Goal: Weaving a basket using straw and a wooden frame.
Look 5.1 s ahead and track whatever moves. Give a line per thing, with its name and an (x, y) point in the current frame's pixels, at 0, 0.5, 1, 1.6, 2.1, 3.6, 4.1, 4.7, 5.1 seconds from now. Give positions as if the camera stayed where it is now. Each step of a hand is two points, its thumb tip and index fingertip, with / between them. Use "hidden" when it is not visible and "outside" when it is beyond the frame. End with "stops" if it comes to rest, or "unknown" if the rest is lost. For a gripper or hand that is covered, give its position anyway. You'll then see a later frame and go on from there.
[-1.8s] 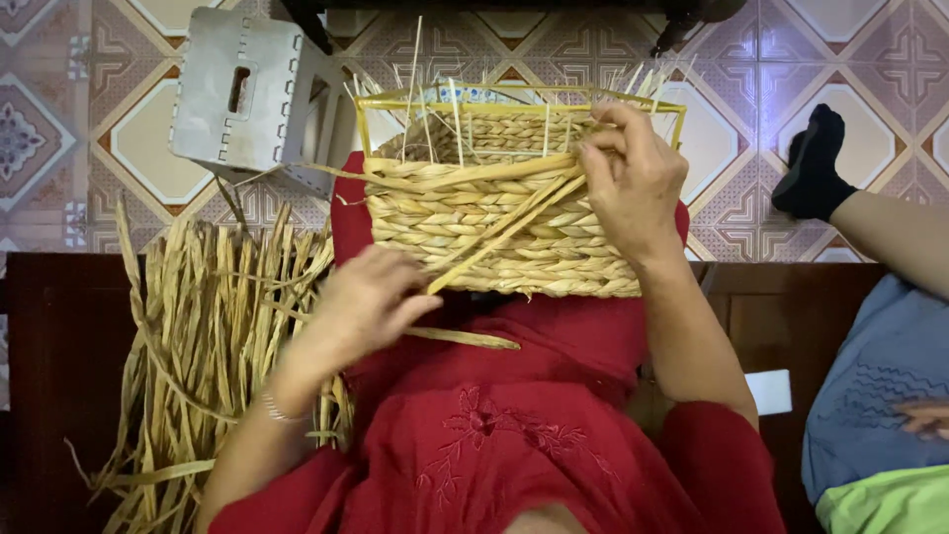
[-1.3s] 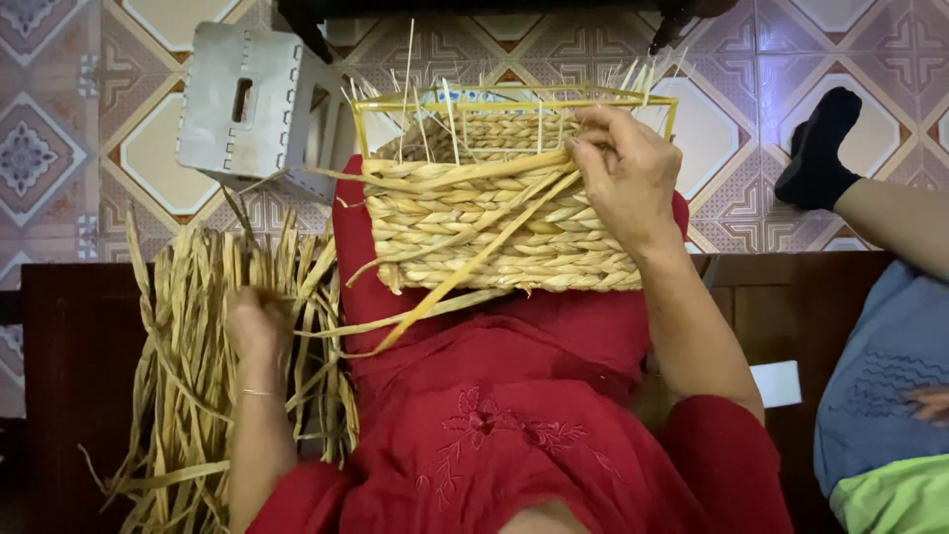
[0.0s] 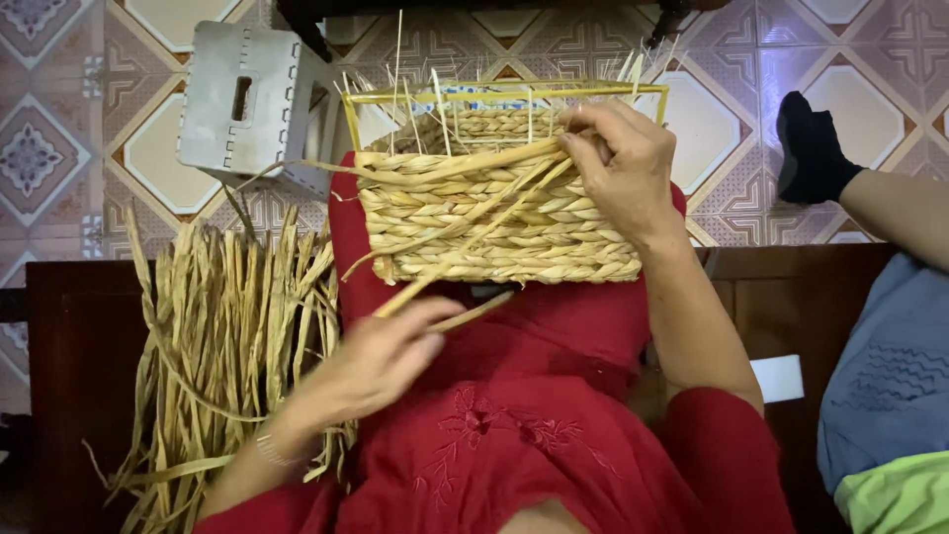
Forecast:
dried straw strand: (430, 329) (388, 161) (395, 161) (399, 146) (429, 152) (475, 195) (475, 193) (476, 191) (462, 194)
left hand: (433, 332)/(452, 315) (502, 159)/(509, 145) (552, 148)/(548, 136) (559, 145)/(554, 140) (506, 206)/(504, 182) (481, 154)/(482, 131) (509, 210)/(499, 175) (465, 214)/(464, 200) (449, 229)/(436, 194)
right hand: (568, 131)/(567, 115) (571, 155)/(576, 150) (574, 166)/(577, 154) (572, 165)/(580, 157) (571, 116)/(583, 87) (544, 146)/(552, 142) (553, 135)/(561, 145) (557, 135)/(565, 145) (551, 130)/(545, 131)

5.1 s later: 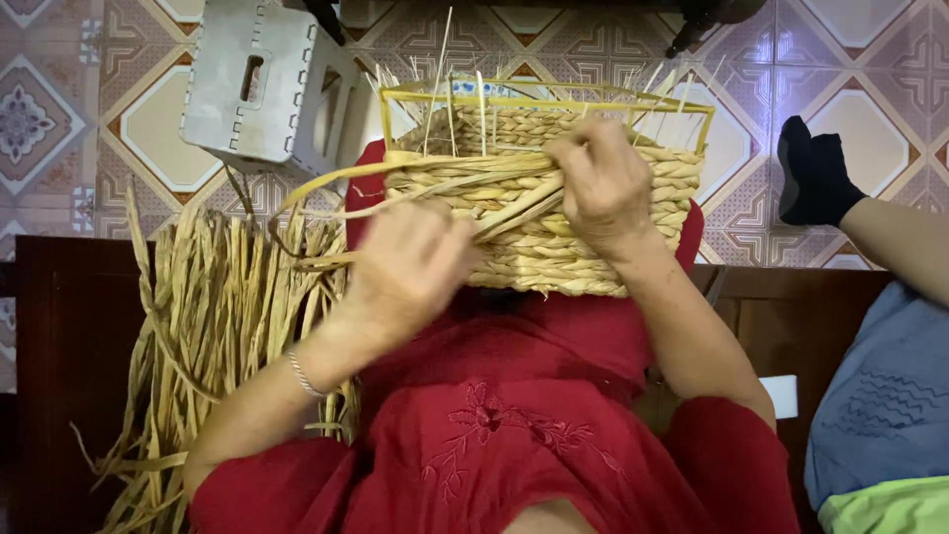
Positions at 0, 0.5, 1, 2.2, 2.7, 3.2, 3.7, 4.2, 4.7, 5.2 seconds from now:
woven straw basket with yellow frame: (540, 199) (538, 197) (540, 196) (548, 199) (554, 191) (554, 189) (555, 194) (547, 201) (559, 200) (554, 197)
dried straw strand: (497, 220) (427, 214) (399, 150) (536, 250) (534, 248) (579, 237) (532, 163) (475, 138) (456, 134) (410, 93)
left hand: (462, 238)/(452, 202) (393, 234)/(386, 212) (340, 124)/(331, 108) (457, 33)/(467, 25) (546, 186)/(572, 187) (555, 173)/(554, 180) (439, 100)/(423, 60) (443, 87)/(457, 59) (470, 82)/(445, 107) (468, 157)/(465, 147)
right hand: (569, 141)/(563, 141) (540, 192)/(538, 167) (553, 187)/(547, 175) (556, 229)/(577, 225) (551, 233)/(574, 223) (564, 233)/(592, 222) (582, 196)/(596, 179) (576, 191)/(570, 180) (532, 167)/(526, 161) (533, 162)/(526, 133)

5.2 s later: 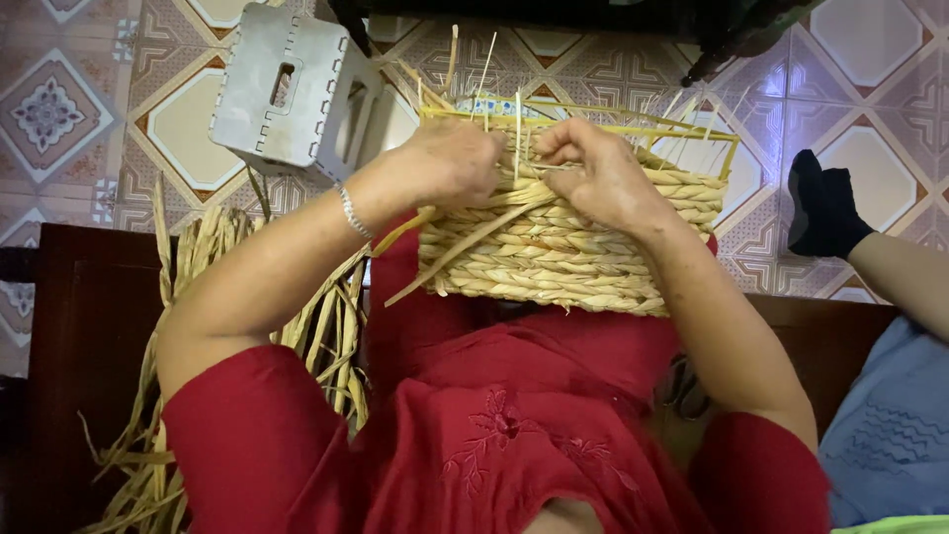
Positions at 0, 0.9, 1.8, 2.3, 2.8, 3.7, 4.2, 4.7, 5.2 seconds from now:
dried straw strand: (437, 104) hidden (431, 161) (420, 171) hidden hidden hidden hidden hidden
left hand: (488, 169)/(485, 159) (568, 128)/(568, 106) (375, 168)/(359, 161) (469, 220)/(463, 192) (512, 204)/(520, 183) (448, 178)/(449, 165) (452, 204)/(446, 195) (518, 159)/(520, 149) (534, 138)/(525, 126)
right hand: (552, 178)/(547, 150) (579, 165)/(566, 154) (546, 164)/(544, 156) (550, 168)/(537, 158) (558, 161)/(554, 162) (541, 157)/(542, 158) (535, 183)/(523, 152) (555, 169)/(540, 156) (559, 163)/(550, 157)

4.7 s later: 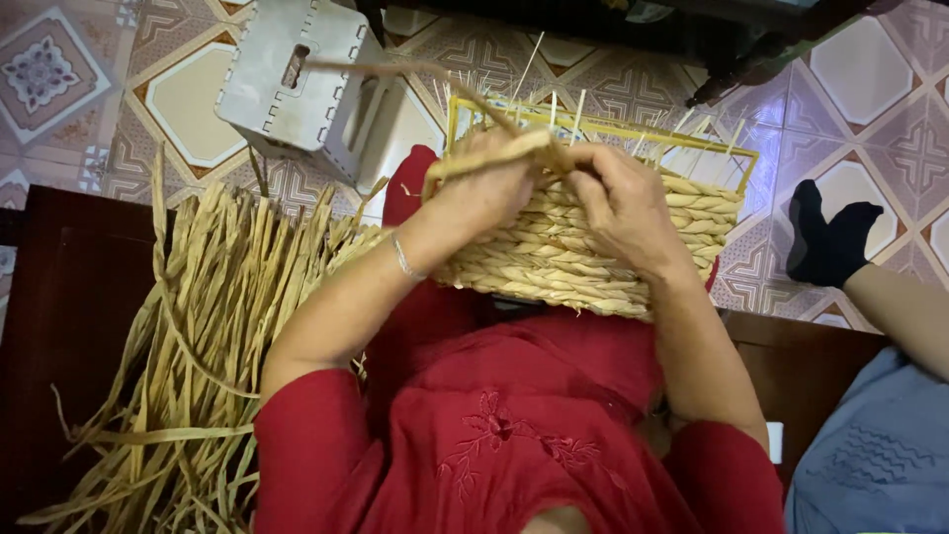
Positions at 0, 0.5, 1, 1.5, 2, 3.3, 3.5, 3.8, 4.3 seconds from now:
woven straw basket with yellow frame: (590, 211) (594, 211) (593, 215) (588, 212) (598, 215) (599, 218) (598, 214) (604, 212) (611, 214)
left hand: (536, 160)/(539, 150) (557, 140)/(549, 128) (517, 218)/(527, 176) (427, 187)/(415, 189) (473, 235)/(476, 208) (460, 173)/(449, 151) (440, 179)/(431, 173) (379, 154)/(354, 145) (450, 237)/(446, 202)
right hand: (577, 173)/(563, 158) (582, 168)/(574, 160) (552, 166)/(555, 166) (547, 162)/(560, 153) (544, 172)/(532, 152) (530, 168)/(533, 169) (532, 152)/(539, 157) (529, 147)/(523, 145) (535, 153)/(524, 143)

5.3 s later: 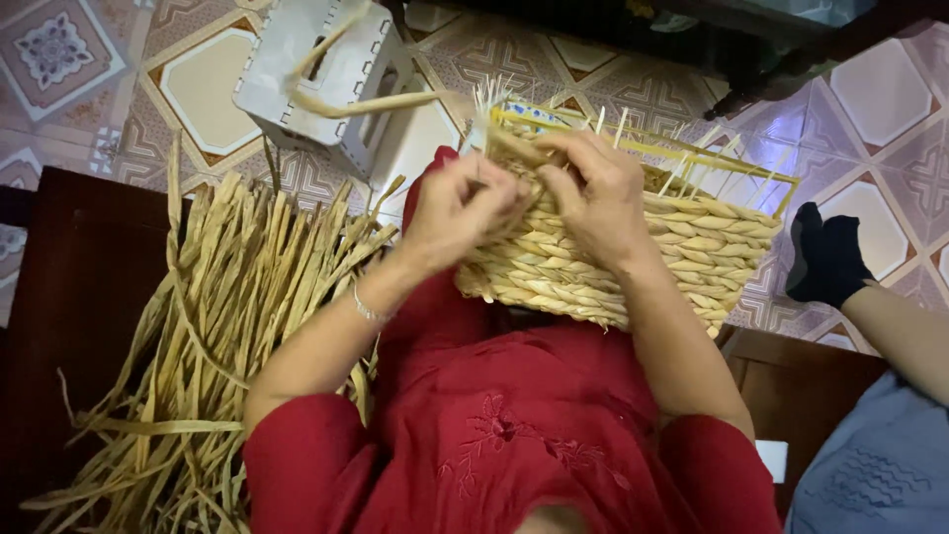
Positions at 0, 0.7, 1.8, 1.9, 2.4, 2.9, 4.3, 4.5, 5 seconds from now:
woven straw basket with yellow frame: (623, 225) (620, 222) (613, 222) (610, 220) (608, 218) (604, 220) (591, 223) (606, 225) (607, 224)
long flat straw strand: hidden hidden hidden hidden hidden hidden (297, 174) (322, 137) (443, 190)
left hand: (507, 191)/(511, 190) (468, 155)/(455, 137) (482, 157)/(499, 131) (486, 149)/(504, 120) (465, 136)/(473, 108) (408, 115)/(429, 128) (302, 190)/(305, 189) (312, 155)/(319, 145) (469, 151)/(472, 157)
right hand: (548, 167)/(543, 145) (530, 149)/(540, 140) (505, 154)/(505, 135) (494, 166)/(501, 139) (495, 161)/(505, 146) (506, 161)/(504, 147) (498, 150)/(492, 139) (498, 152)/(495, 139) (510, 158)/(508, 139)

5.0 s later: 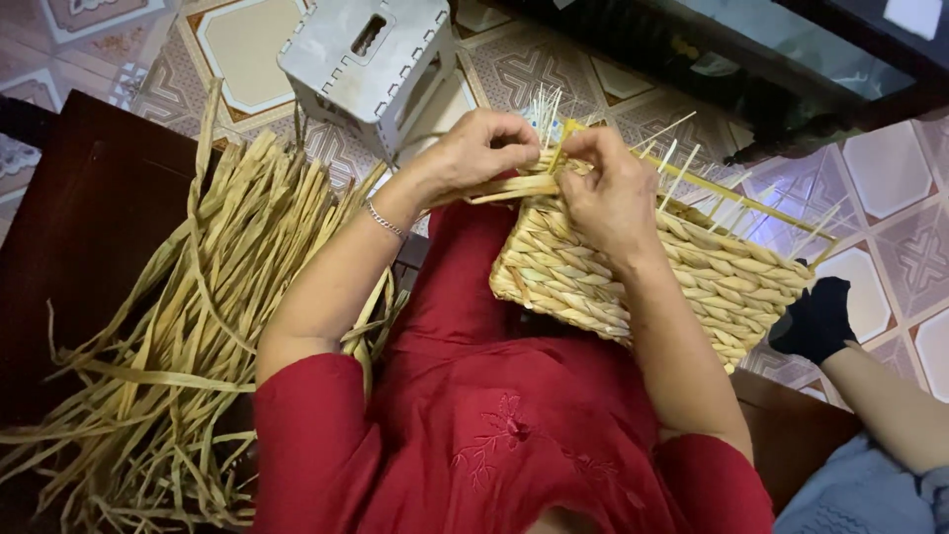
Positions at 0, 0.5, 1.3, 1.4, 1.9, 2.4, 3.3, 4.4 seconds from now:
woven straw basket with yellow frame: (655, 249) (654, 244) (668, 249) (679, 247) (657, 164) (625, 183) (593, 193) (599, 190)
long flat straw strand: (497, 185) (512, 190) (525, 174) (533, 169) (626, 123) (537, 217) (529, 317) (537, 350)
left hand: (531, 153)/(531, 159) (529, 174)/(525, 161) (531, 127)/(525, 112) (507, 118)/(509, 101) (465, 111)/(448, 94) (502, 144)/(468, 81) (625, 226)/(626, 223) (697, 234)/(744, 207)
right hand: (572, 167)/(574, 148) (572, 168)/(573, 149) (566, 163)/(579, 160) (583, 156)/(598, 155) (897, 153)/outside (785, 238)/(797, 216) (727, 231)/(731, 223) (729, 235)/(728, 226)

